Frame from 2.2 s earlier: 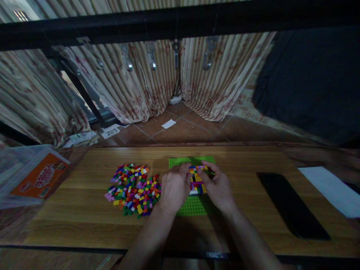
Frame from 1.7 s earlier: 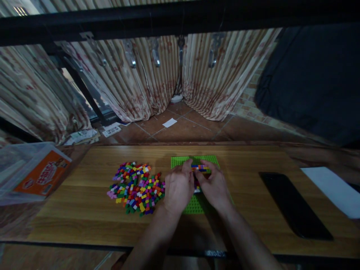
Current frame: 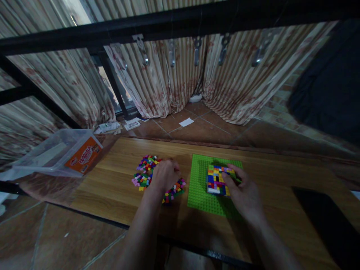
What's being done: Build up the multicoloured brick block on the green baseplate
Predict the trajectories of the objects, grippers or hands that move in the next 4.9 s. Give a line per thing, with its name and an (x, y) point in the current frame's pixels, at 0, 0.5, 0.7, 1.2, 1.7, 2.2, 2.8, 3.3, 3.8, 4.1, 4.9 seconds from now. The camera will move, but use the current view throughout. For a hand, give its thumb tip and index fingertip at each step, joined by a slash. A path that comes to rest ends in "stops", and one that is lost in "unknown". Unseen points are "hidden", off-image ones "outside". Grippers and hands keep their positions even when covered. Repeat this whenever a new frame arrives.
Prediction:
left hand: (176, 171)/(179, 172) (177, 167)/(180, 170) (178, 170)/(181, 172) (170, 176)/(177, 174) (173, 171)/(178, 172) (181, 173)/(185, 177) (183, 184)/(185, 186) (183, 182)/(186, 186) (194, 169)/(198, 170) (214, 171)/(220, 173) (215, 173)/(216, 168)
right hand: (224, 173)/(227, 166) (231, 170)/(232, 165) (232, 170)/(233, 165) (231, 171)/(230, 166) (231, 170)/(229, 167) (231, 170)/(229, 167) (231, 171)/(229, 167) (231, 171)/(230, 168) (231, 170)/(229, 168) (231, 170)/(229, 167) (227, 172)/(227, 163)

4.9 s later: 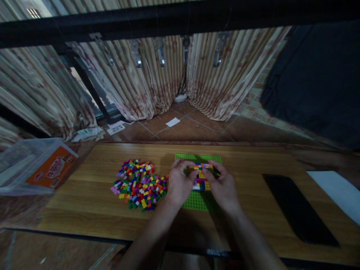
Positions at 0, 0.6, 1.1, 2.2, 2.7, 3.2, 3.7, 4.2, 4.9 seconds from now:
left hand: (195, 171)/(196, 166) (194, 171)/(195, 166) (171, 165)/(175, 164) (170, 172)/(175, 173) (194, 171)/(197, 173) (193, 171)/(195, 174) (192, 172)/(195, 174) (153, 156)/(155, 155) (130, 156)/(134, 157)
right hand: (205, 168)/(207, 160) (201, 169)/(204, 160) (205, 167)/(207, 161) (206, 166)/(208, 162) (207, 167)/(207, 162) (200, 169)/(205, 159) (198, 169)/(203, 159) (211, 167)/(213, 159) (164, 197)/(160, 197)

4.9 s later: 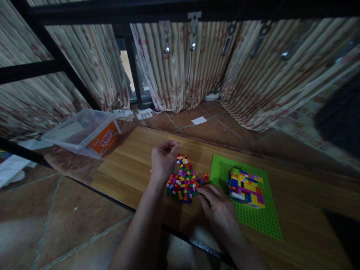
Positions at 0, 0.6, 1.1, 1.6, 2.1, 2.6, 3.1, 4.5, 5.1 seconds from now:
small green brick: (196, 191) (234, 172) (234, 169) (236, 170) (235, 170) (236, 170) (234, 170) hidden hidden
left hand: (179, 144)/(180, 146) (214, 169)/(218, 166) (227, 179)/(231, 171) (229, 182)/(234, 173) (231, 183)/(235, 172) (230, 184)/(236, 173) (229, 183)/(235, 173) (228, 185)/(234, 173) (213, 170)/(219, 166)
right hand: (201, 194)/(195, 191) (236, 175)/(235, 174) (237, 173)/(234, 172) (246, 173)/(244, 170) (243, 172)/(243, 166) (243, 172)/(242, 166) (243, 172)/(242, 166) (239, 170)/(245, 163) (266, 169)/(261, 167)

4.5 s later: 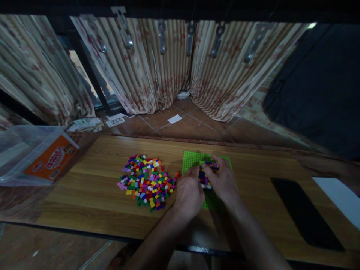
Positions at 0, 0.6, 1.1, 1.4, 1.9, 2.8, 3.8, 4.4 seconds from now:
left hand: (197, 180)/(201, 167) (182, 169)/(188, 163) (170, 174)/(177, 174) (175, 177)/(180, 179) (174, 177)/(180, 179) (130, 155)/(137, 152) (126, 155)/(134, 152) (126, 158)/(131, 152)
right hand: (204, 163)/(210, 156) (224, 158)/(223, 157) (227, 160)/(223, 161) (226, 161)/(222, 161) (223, 164)/(222, 161) (157, 161)/(156, 154) (159, 168)/(156, 165) (155, 170)/(152, 168)

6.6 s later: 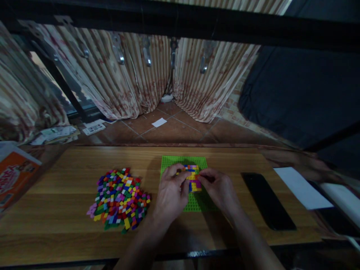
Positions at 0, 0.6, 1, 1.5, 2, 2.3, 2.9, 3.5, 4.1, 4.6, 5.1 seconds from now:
small orange brick: hidden hidden hidden hidden hidden hidden hidden (145, 199) (149, 199) (156, 191) (199, 175)
left hand: (186, 180)/(192, 174) (189, 183)/(197, 179) (188, 183)/(194, 178) (142, 160)/(145, 156) (122, 160)/(123, 156) (118, 161)/(120, 157) (117, 162)/(120, 158) (118, 162)/(122, 158) (118, 162)/(122, 159) (125, 162)/(129, 157) (166, 175)/(172, 171)
right hand: (201, 176)/(198, 177) (200, 176)/(197, 178) (200, 174)/(201, 175) (178, 184)/(176, 185) (150, 204)/(143, 208) (150, 198)/(146, 204) (146, 193)/(143, 195) (148, 202)/(143, 203) (148, 202)/(151, 202) (156, 192)/(155, 194) (200, 175)/(198, 174)

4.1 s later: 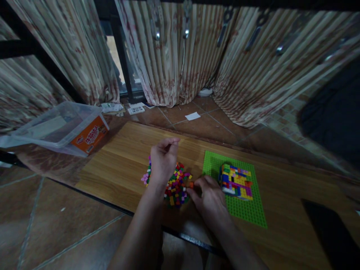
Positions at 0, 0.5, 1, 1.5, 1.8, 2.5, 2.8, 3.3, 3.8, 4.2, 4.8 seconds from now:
small orange brick: (191, 184) (207, 181) (254, 181) (247, 180) hidden hidden hidden hidden hidden hidden hidden
small red brick: hidden hidden hidden hidden hidden hidden hidden hidden (191, 180) (187, 179) (255, 174)
left hand: (178, 143)/(181, 141) (183, 144)/(186, 141) (218, 169)/(224, 166) (242, 188)/(246, 183) (242, 189)/(245, 182) (243, 189)/(247, 182) (242, 188)/(246, 182) (222, 167)/(228, 162) (180, 143)/(181, 139) (179, 143)/(180, 141) (210, 159)/(214, 157)
right hand: (190, 188)/(192, 188) (208, 181)/(205, 183) (257, 181)/(251, 179) (252, 182)/(245, 182) (254, 179)/(251, 178) (252, 179)/(251, 177) (252, 179)/(250, 176) (274, 170)/(270, 170) (200, 184)/(191, 182) (190, 181)/(185, 184) (255, 177)/(250, 174)

